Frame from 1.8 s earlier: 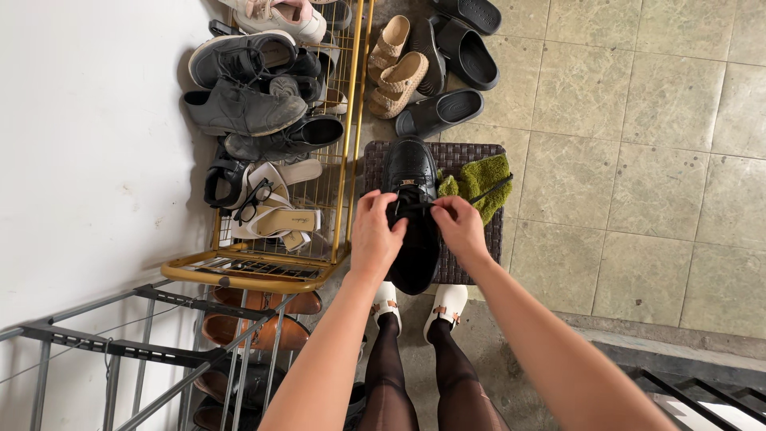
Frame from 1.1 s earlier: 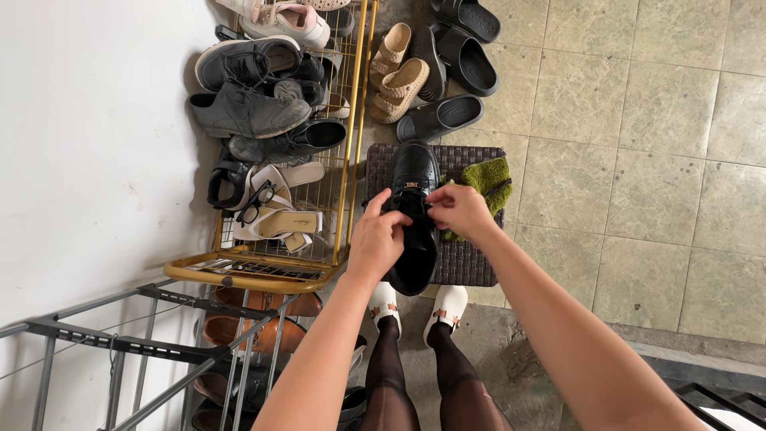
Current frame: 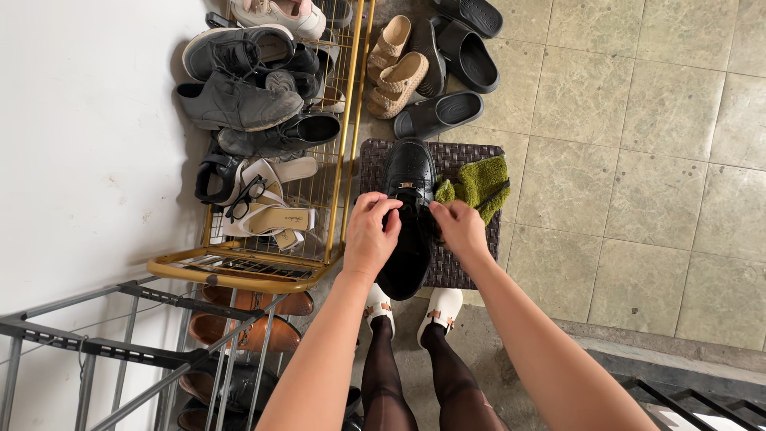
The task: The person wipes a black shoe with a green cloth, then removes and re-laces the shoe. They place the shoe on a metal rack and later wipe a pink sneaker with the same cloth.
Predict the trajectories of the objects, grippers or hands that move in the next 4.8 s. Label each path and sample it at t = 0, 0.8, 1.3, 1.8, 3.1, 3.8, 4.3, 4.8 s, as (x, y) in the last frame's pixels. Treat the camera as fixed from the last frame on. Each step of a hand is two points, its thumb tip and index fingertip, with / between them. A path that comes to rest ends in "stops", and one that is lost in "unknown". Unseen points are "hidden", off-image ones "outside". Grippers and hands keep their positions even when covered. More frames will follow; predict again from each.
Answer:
black leather sneaker: (407, 218) (409, 225) (412, 226) (412, 225) (415, 232) (407, 229) (407, 232) (418, 232)
black shoelace: (413, 205) (414, 212) (423, 218) (414, 212) (419, 221) (412, 218) stops
left hand: (397, 213)/(399, 206) (405, 214)/(392, 221) (404, 216)/(403, 206) (393, 228)/(393, 205) (385, 226)/(387, 210) (388, 240)/(373, 232) (392, 212)/(382, 218) (367, 206)/(363, 211)
right hand: (435, 206)/(435, 215) (429, 210)/(435, 219) (440, 220)/(437, 231) (432, 214)/(429, 219) (474, 216)/(472, 212) (450, 240)/(450, 248) (421, 257)/(435, 248) (430, 257)/(441, 246)

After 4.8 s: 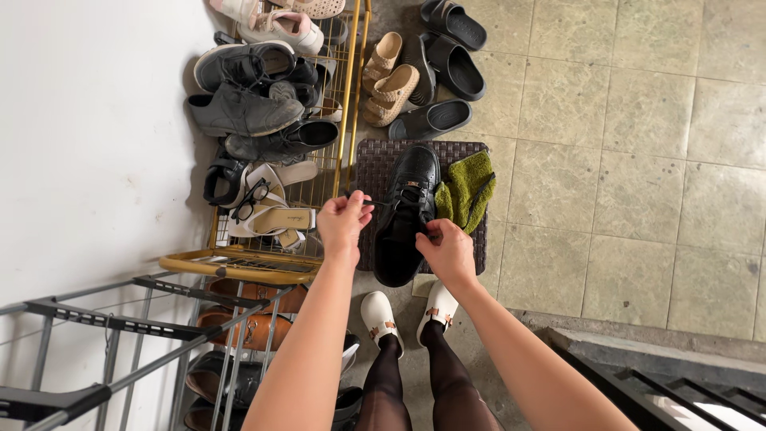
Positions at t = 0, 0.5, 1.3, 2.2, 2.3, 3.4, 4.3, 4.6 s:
black leather sneaker: (407, 215) (410, 212) (410, 214) (409, 207) (410, 207) (409, 206) (410, 208) (404, 231)
left hand: (359, 194)/(356, 199) (367, 202)/(362, 191) (387, 198)/(393, 195) (390, 198)/(386, 201) (388, 196)/(385, 207) (374, 203)/(370, 191) (389, 199)/(380, 206) (393, 203)/(392, 221)
right hand: (419, 237)/(429, 228) (424, 233)/(434, 228) (422, 237)/(434, 223) (426, 225)/(431, 224) (427, 224)/(431, 224) (436, 198)/(440, 198) (434, 204)/(434, 209) (444, 211)/(444, 220)

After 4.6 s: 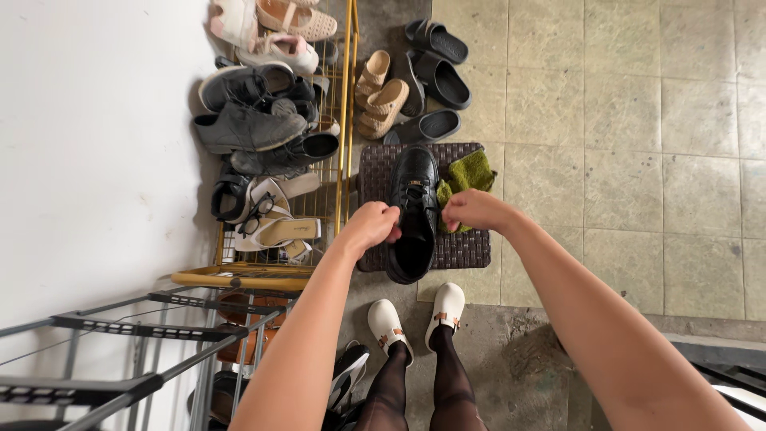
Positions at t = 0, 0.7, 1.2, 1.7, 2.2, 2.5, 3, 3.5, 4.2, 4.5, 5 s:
black leather sneaker: (413, 214) (413, 214) (413, 214) (413, 214) (413, 214) (413, 214) (428, 235) (421, 204) (423, 193) (421, 193) (416, 193)
black shoelace: (416, 202) (425, 231) (432, 261) (467, 266) (455, 268) (430, 247) (425, 225) (417, 191) (417, 181) (415, 181) (398, 172)
left hand: (396, 210)/(397, 227) (355, 213)/(357, 232) (322, 240)/(330, 243) (421, 233)/(421, 224) (318, 220)/(313, 203) (345, 226)/(346, 214) (415, 240)/(409, 234) (398, 207)/(396, 205) (402, 193)/(403, 196) (394, 190)/(392, 197) (384, 166)/(386, 170)
right hand: (446, 212)/(447, 221) (552, 231)/(544, 227) (576, 227)/(587, 217) (603, 210)/(601, 195) (579, 195)/(565, 192) (478, 220)/(467, 220) (432, 230)/(431, 234) (421, 203)/(422, 204) (414, 194)/(418, 194) (412, 198)/(416, 183) (397, 182)/(403, 180)

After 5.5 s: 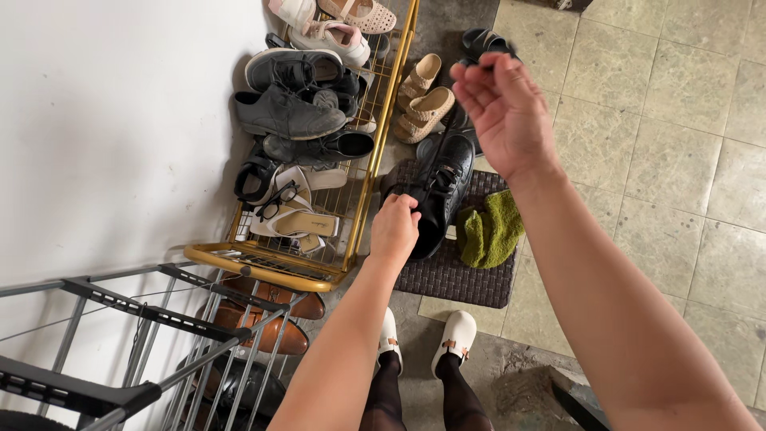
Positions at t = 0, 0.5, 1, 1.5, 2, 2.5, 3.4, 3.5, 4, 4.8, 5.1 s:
black leather sneaker: (439, 194) (443, 207) (445, 211) (440, 212) (446, 208) (440, 214) (444, 218) (444, 218) (429, 200) stops
black shoelace: (445, 162) (443, 187) (436, 194) (433, 186) (387, 211) (390, 197) (430, 184) (451, 171) (432, 181) (393, 190) (431, 179)
left hand: (415, 212)/(413, 205) (420, 217)/(422, 214) (420, 216)/(422, 214) (411, 211)/(400, 224) (329, 179)/(328, 166) (359, 133)/(369, 117) (434, 119)/(414, 93) (465, 155)/(456, 117) (398, 205)/(399, 201) (283, 138)/(241, 129) (353, 187)/(333, 167)
right hand: (499, 60)/(486, 63) (455, 195)/(460, 180) (441, 222)/(441, 210) (439, 206)/(446, 202) (416, 232)/(419, 218) (410, 252)/(410, 225) (416, 227)/(430, 198) (432, 204)/(445, 170) (509, 152)/(500, 149) (451, 190)/(444, 189) (516, 147)/(500, 149)

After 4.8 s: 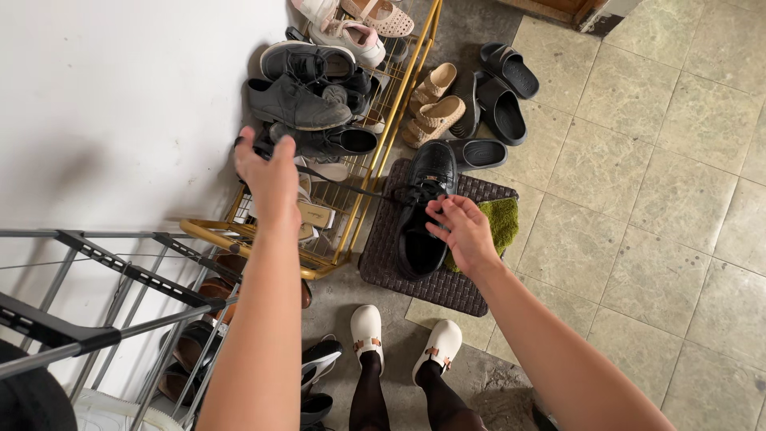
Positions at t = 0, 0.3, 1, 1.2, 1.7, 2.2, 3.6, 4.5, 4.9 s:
black shoelace: (389, 196) (428, 188) (502, 194) (510, 208) (503, 227) (549, 249) (511, 222) (550, 219) (558, 205)
left hand: (286, 137)/(247, 126) (352, 190)/(334, 169) (418, 200)/(417, 195) (431, 208)/(432, 203) (458, 227)/(457, 224) (520, 249)/(521, 238) (441, 237)/(450, 235) (517, 229)/(522, 221) (562, 221)/(558, 218)
right hand: (449, 200)/(442, 199) (514, 163)/(498, 164) (653, 193)/(637, 190) (663, 199)/(643, 198) (626, 222)/(588, 222) (632, 290)/(613, 251) (655, 246)/(642, 195) (640, 218)/(623, 165) (607, 202)/(591, 167)

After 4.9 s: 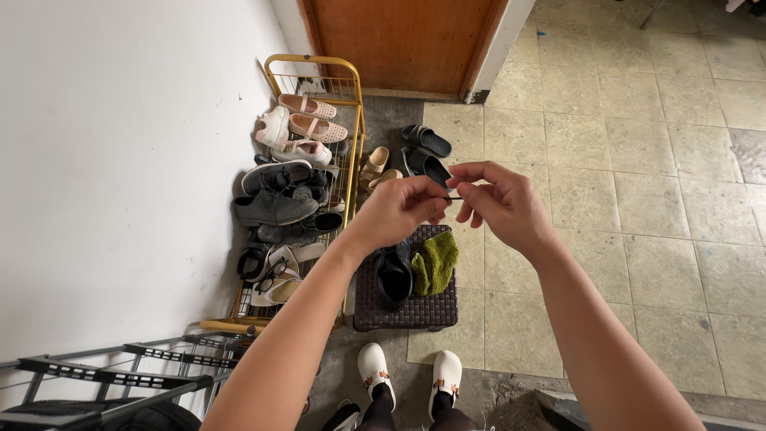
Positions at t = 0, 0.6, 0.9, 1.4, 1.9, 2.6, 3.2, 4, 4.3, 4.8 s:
black leather sneaker: (393, 260) (393, 260) (393, 260) (409, 251) (409, 247) (401, 240) stops
black shoelace: (449, 199) (387, 243) (388, 253) (411, 247) (411, 243) (405, 236) (403, 235) (401, 231) (402, 236) (402, 240)
left hand: (447, 203)/(448, 204) (328, 165)/(329, 162) (361, 192)/(360, 190) (407, 253)/(406, 257) (416, 250)/(413, 253) (407, 250)/(387, 233) (396, 253)/(373, 240) (385, 244)/(383, 245) (381, 246)/(379, 250) (367, 256)/(368, 272)
right hand: (462, 187)/(452, 174) (449, 227)/(443, 223) (432, 263)/(436, 255) (426, 257)/(429, 253) (431, 248)/(427, 250) (427, 232)/(422, 235) (501, 218)/(502, 209) (422, 231)/(425, 241) (424, 235)/(429, 250) (444, 246)/(446, 254)

